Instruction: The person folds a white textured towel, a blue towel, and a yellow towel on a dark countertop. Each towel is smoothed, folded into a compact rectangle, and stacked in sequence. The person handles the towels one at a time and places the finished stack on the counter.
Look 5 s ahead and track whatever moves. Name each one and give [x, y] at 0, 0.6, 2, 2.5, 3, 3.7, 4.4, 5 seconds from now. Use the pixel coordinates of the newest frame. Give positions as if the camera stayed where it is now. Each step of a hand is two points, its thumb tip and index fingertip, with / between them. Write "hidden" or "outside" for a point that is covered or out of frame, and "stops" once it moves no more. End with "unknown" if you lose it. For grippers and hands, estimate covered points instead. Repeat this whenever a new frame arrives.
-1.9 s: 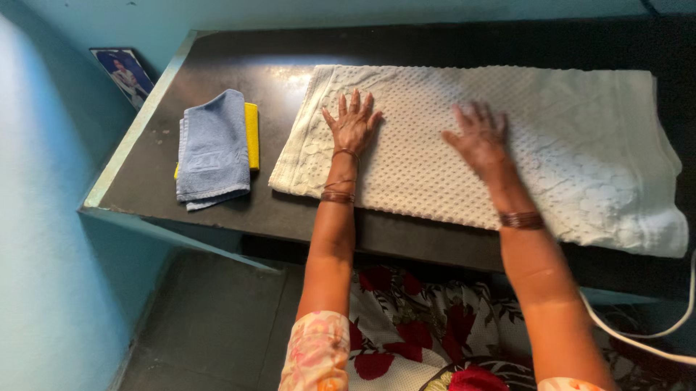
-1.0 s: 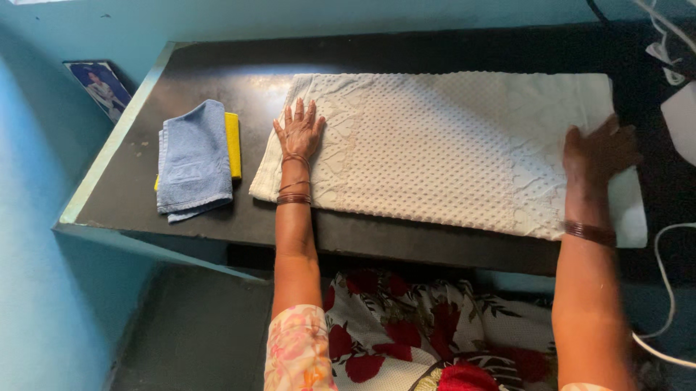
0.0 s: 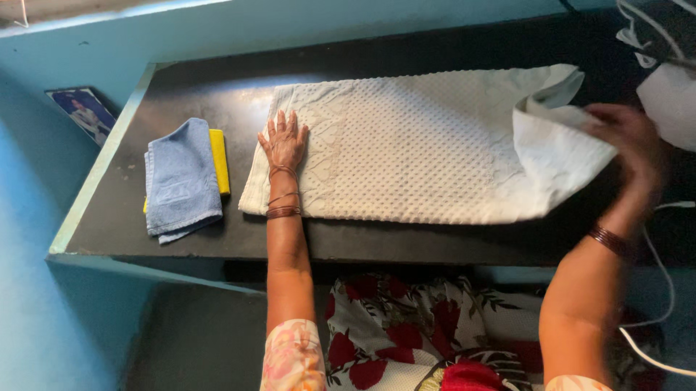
white textured towel: [420, 148] [429, 147] [436, 146] [435, 150] [435, 150] [435, 150] [446, 170] [450, 165]
left hand: [307, 129]/[293, 112] [304, 126]/[288, 112] [305, 125]/[290, 111] [305, 127]/[289, 112] [303, 127]/[286, 112] [305, 130]/[289, 114] [305, 147]/[288, 132] [411, 130]/[402, 105]
right hand: [587, 128]/[601, 114] [535, 114]/[546, 98] [596, 159]/[613, 166] [615, 163]/[641, 152] [338, 156]/[345, 128] [526, 102]/[549, 79] [527, 109]/[551, 89] [526, 108]/[549, 92]

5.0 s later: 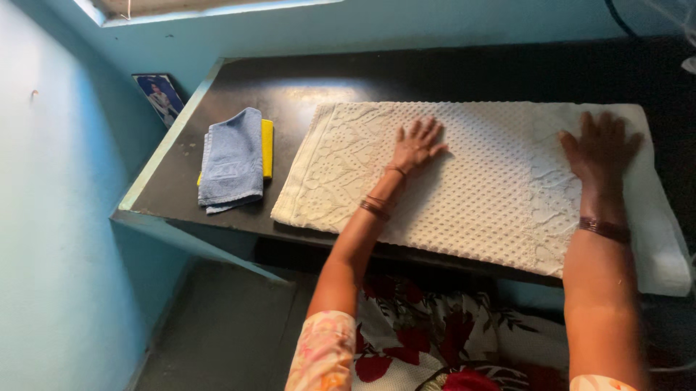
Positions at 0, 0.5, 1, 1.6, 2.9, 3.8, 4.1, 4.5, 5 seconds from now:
white textured towel: [476, 181] [469, 185] [469, 185] [469, 185] [461, 185] [419, 173] [394, 170] [391, 173] [394, 180]
left hand: [441, 143]/[436, 118] [356, 121]/[344, 105] [352, 123]/[340, 109] [353, 122]/[342, 108] [351, 122]/[340, 109] [446, 139]/[454, 132] [439, 135]/[443, 140] [432, 152]/[435, 131] [421, 154]/[436, 120]
right hand: [561, 133]/[589, 119] [563, 139]/[587, 118] [564, 137]/[587, 116] [392, 158]/[411, 124] [606, 187]/[635, 183] [500, 160]/[509, 144] [424, 161]/[436, 144] [490, 128]/[492, 118] [521, 142]/[527, 138]

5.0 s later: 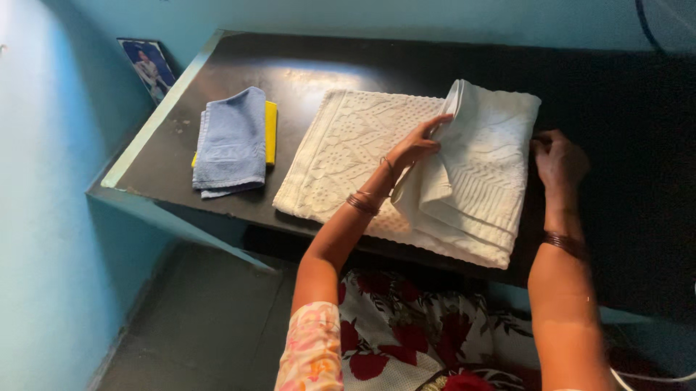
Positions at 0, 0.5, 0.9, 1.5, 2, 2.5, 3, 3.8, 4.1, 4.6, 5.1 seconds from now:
white textured towel: [411, 174] [364, 159] [377, 157] [377, 157] [386, 166] [402, 167] [415, 167] [231, 145] [234, 152] [273, 150] [434, 166]
left hand: [436, 147]/[455, 113] [300, 126]/[288, 87] [388, 146]/[376, 122] [403, 165]/[394, 139] [345, 161]/[303, 137] [351, 150]/[333, 140] [364, 147]/[339, 117] [265, 139]/[238, 123] [269, 148]/[240, 131] [308, 157]/[277, 135] [464, 189]/[437, 155]
right hand: [539, 141]/[545, 137] [540, 142]/[549, 140] [542, 142]/[551, 138] [539, 145]/[552, 135] [538, 145]/[550, 138] [538, 143]/[552, 134] [540, 144]/[552, 136] [539, 145]/[551, 141] [538, 147]/[552, 139] [538, 143]/[552, 136] [560, 127]/[562, 133]

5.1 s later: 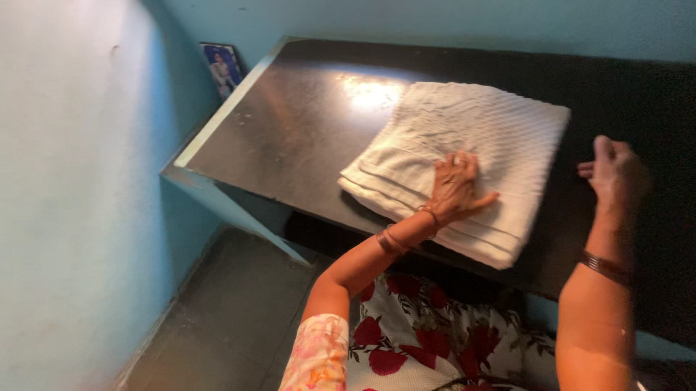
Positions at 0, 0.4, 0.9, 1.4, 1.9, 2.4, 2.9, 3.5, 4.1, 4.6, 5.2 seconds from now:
white textured towel: [462, 168] [503, 182] [500, 179] [496, 184] [503, 179] [620, 191] [672, 202] stops
left hand: [493, 197]/[469, 162] [463, 127]/[447, 114] [450, 137]/[440, 127] [424, 132]/[417, 132] [422, 127]/[419, 127] [421, 128]/[418, 127] [424, 137]/[418, 133] [422, 138]/[417, 131] [418, 130]/[412, 130] stops
right hand: [604, 143]/[606, 151] [583, 152]/[621, 147] [541, 155]/[609, 134] [481, 204]/[498, 161] [479, 197]/[479, 163] [609, 202]/[629, 178] [648, 202]/[669, 185] [596, 153]/[614, 138] [656, 170]/[688, 157] [659, 174]/[691, 160] [666, 179]/outside

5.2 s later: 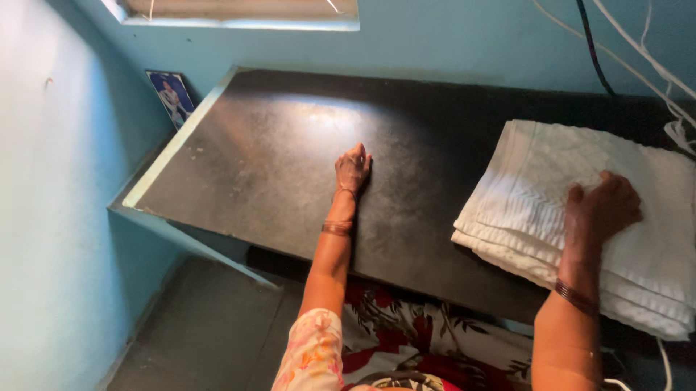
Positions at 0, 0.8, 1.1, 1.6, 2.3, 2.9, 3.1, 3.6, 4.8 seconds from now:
white textured towel: [587, 217] [587, 217] [587, 217] [587, 217] [587, 217] [589, 213] [590, 213] [594, 214] [605, 219]
left hand: [371, 154]/[363, 154] [370, 151]/[362, 152] [374, 154]/[367, 154] [376, 155]/[369, 155] [391, 166]/[387, 164] [408, 176]/[405, 171] [431, 182]/[421, 175] [502, 202]/[484, 183] [511, 204]/[495, 183]
right hand: [578, 190]/[604, 180] [580, 183]/[601, 171] [584, 181]/[607, 166] [586, 183]/[614, 166] [655, 215]/outside [651, 216]/[684, 222] [651, 217]/[689, 223] [606, 181]/[630, 172] [611, 180]/[610, 181]

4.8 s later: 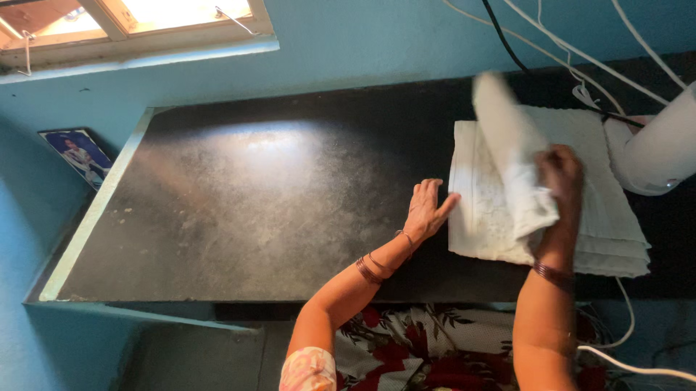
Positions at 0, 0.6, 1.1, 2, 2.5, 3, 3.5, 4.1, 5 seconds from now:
white textured towel: [544, 190] [545, 188] [547, 189] [552, 186] [549, 184] [552, 186] [549, 186] [545, 184] [576, 190]
left hand: [462, 196]/[443, 177] [464, 205]/[459, 205] [486, 186]/[472, 185] [498, 209]/[468, 181] [490, 211]/[467, 195] [502, 226]/[491, 198] [497, 208]/[473, 187] [499, 183]/[486, 167] [526, 202]/[530, 169]
right hand: [541, 154]/[541, 155] [561, 161]/[566, 159] [559, 159]/[566, 158] [556, 158]/[569, 156] [557, 158]/[573, 154] [555, 158]/[575, 153] [550, 154]/[572, 147] [535, 182]/[539, 170] [609, 154]/[601, 144]

